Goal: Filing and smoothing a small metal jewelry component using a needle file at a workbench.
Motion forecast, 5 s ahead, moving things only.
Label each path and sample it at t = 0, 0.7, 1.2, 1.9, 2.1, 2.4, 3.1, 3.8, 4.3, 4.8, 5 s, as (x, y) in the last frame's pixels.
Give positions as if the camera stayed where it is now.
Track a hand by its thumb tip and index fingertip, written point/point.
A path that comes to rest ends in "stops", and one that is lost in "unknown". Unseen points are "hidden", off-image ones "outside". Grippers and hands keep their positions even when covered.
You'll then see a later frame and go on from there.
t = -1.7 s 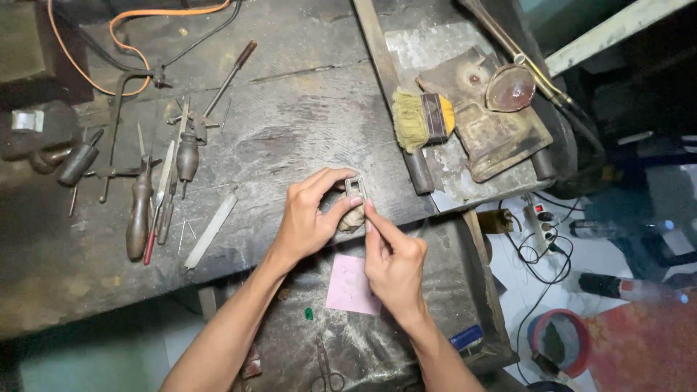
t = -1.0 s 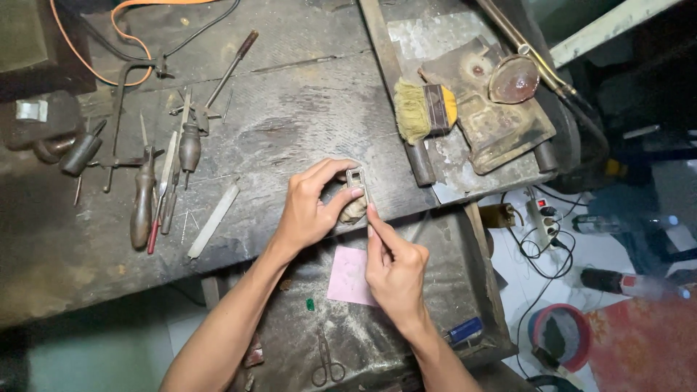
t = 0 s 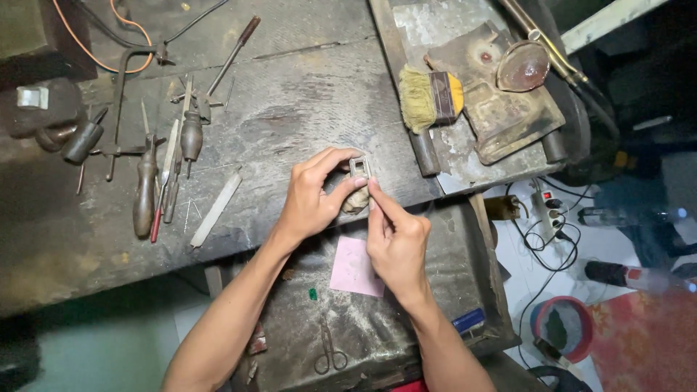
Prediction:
small square metal ring setting: (359, 167) (359, 167) (360, 167) (359, 164) (355, 160) (351, 154) stops
thin needle file: (370, 177) (370, 179) (382, 193) (369, 177) (389, 193) (375, 194) (372, 199) (370, 196) stops
left hand: (366, 177)/(362, 154) (364, 177)/(362, 155) (366, 177)/(361, 155) (363, 176)/(361, 153) (354, 167)/(355, 141) (344, 159)/(354, 137) (350, 161)/(351, 135) (350, 166)/(347, 132) (353, 171)/(347, 135) (347, 164)/(345, 133) (341, 159)/(348, 139)
right hand: (376, 207)/(367, 189) (377, 211)/(367, 194) (388, 220)/(380, 194) (372, 202)/(365, 183) (392, 216)/(392, 191) (378, 218)/(377, 193) (373, 218)/(369, 196) stops

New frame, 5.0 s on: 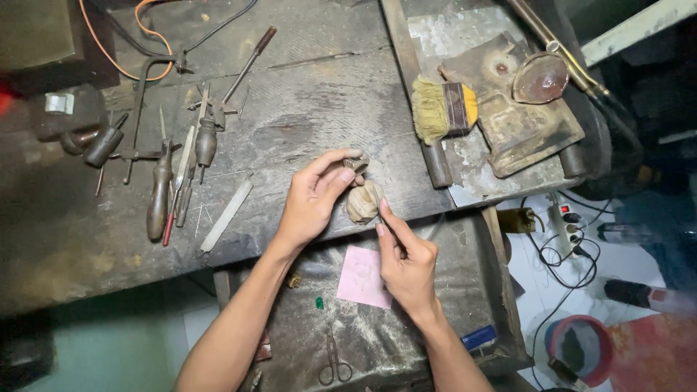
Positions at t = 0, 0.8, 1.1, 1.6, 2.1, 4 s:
small square metal ring setting: (356, 164) (355, 168) (353, 169) (355, 167) (338, 163) (342, 169)
thin needle file: (378, 205) (378, 206) (377, 205) (377, 205) (380, 208) (412, 190)
left hand: (351, 169)/(358, 150) (346, 167)/(360, 152) (343, 166)/(358, 151) (359, 177)/(361, 158) (344, 173)/(335, 159) unknown
right hand: (381, 229)/(376, 206) (381, 229)/(376, 206) (379, 227)/(376, 205) (381, 228)/(375, 207) (382, 230)/(383, 208) (409, 207)/(417, 184)

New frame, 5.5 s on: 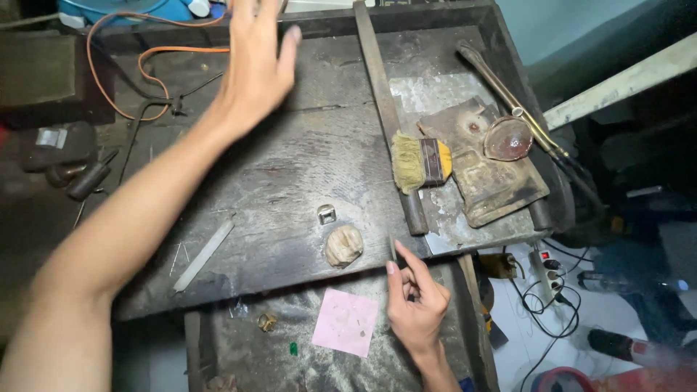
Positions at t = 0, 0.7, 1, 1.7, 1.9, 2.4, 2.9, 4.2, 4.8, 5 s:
small square metal ring setting: (327, 215) (328, 215) (353, 217) stops
thin needle file: (394, 255) (382, 255) (375, 254) (376, 252) (370, 247) (361, 242) (360, 242) (360, 230) (360, 244) (360, 240)
right hand: (389, 266)/(397, 243) (381, 274)/(388, 250) (384, 274)/(382, 253) (380, 274)/(378, 254) (373, 268)/(372, 247) (365, 272)/(357, 255) (364, 271)/(356, 254) (363, 267)/(358, 249) (364, 283)/(357, 263) (364, 277)/(358, 258)

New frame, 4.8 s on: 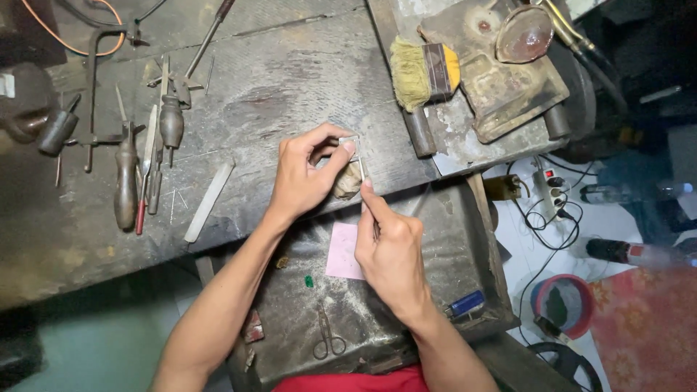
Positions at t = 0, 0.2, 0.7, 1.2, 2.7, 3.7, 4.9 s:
thin needle file: (362, 171) (361, 167) (361, 168) (361, 154) (360, 165) (359, 167) (360, 158)
right hand: (369, 210)/(360, 191) (369, 204)/(361, 186) (368, 205)/(359, 187) (365, 187)/(359, 170) (366, 201)/(357, 182) (366, 202)/(356, 183) (367, 193)/(357, 173)

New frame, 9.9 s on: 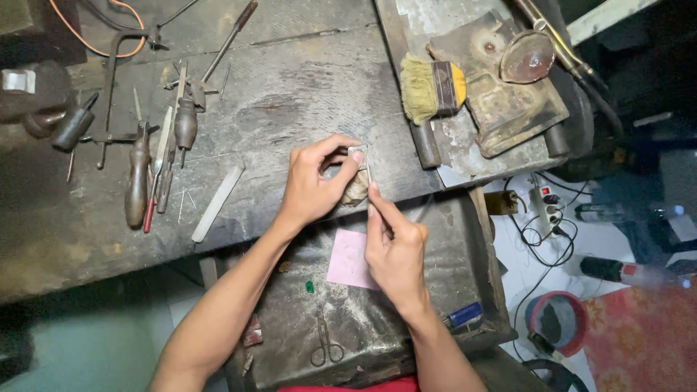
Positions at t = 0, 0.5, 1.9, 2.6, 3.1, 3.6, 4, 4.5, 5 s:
small square metal ring setting: (357, 156) (359, 154) (358, 154) (359, 156) (379, 165) stops
thin needle file: (369, 174) (370, 162) (370, 163) (370, 165) (408, 194) (398, 177) stops
left hand: (358, 153)/(363, 144) (358, 152)/(363, 144) (358, 153)/(363, 146) (358, 153)/(363, 147) (373, 160)/(390, 152) (375, 167)/(385, 152) stops
right hand: (373, 211)/(367, 191) (375, 197)/(368, 180) (378, 199)/(369, 182) (376, 198)/(368, 182) (414, 212)/(409, 194) (414, 197)/(404, 182) (412, 192)/(399, 182) stops

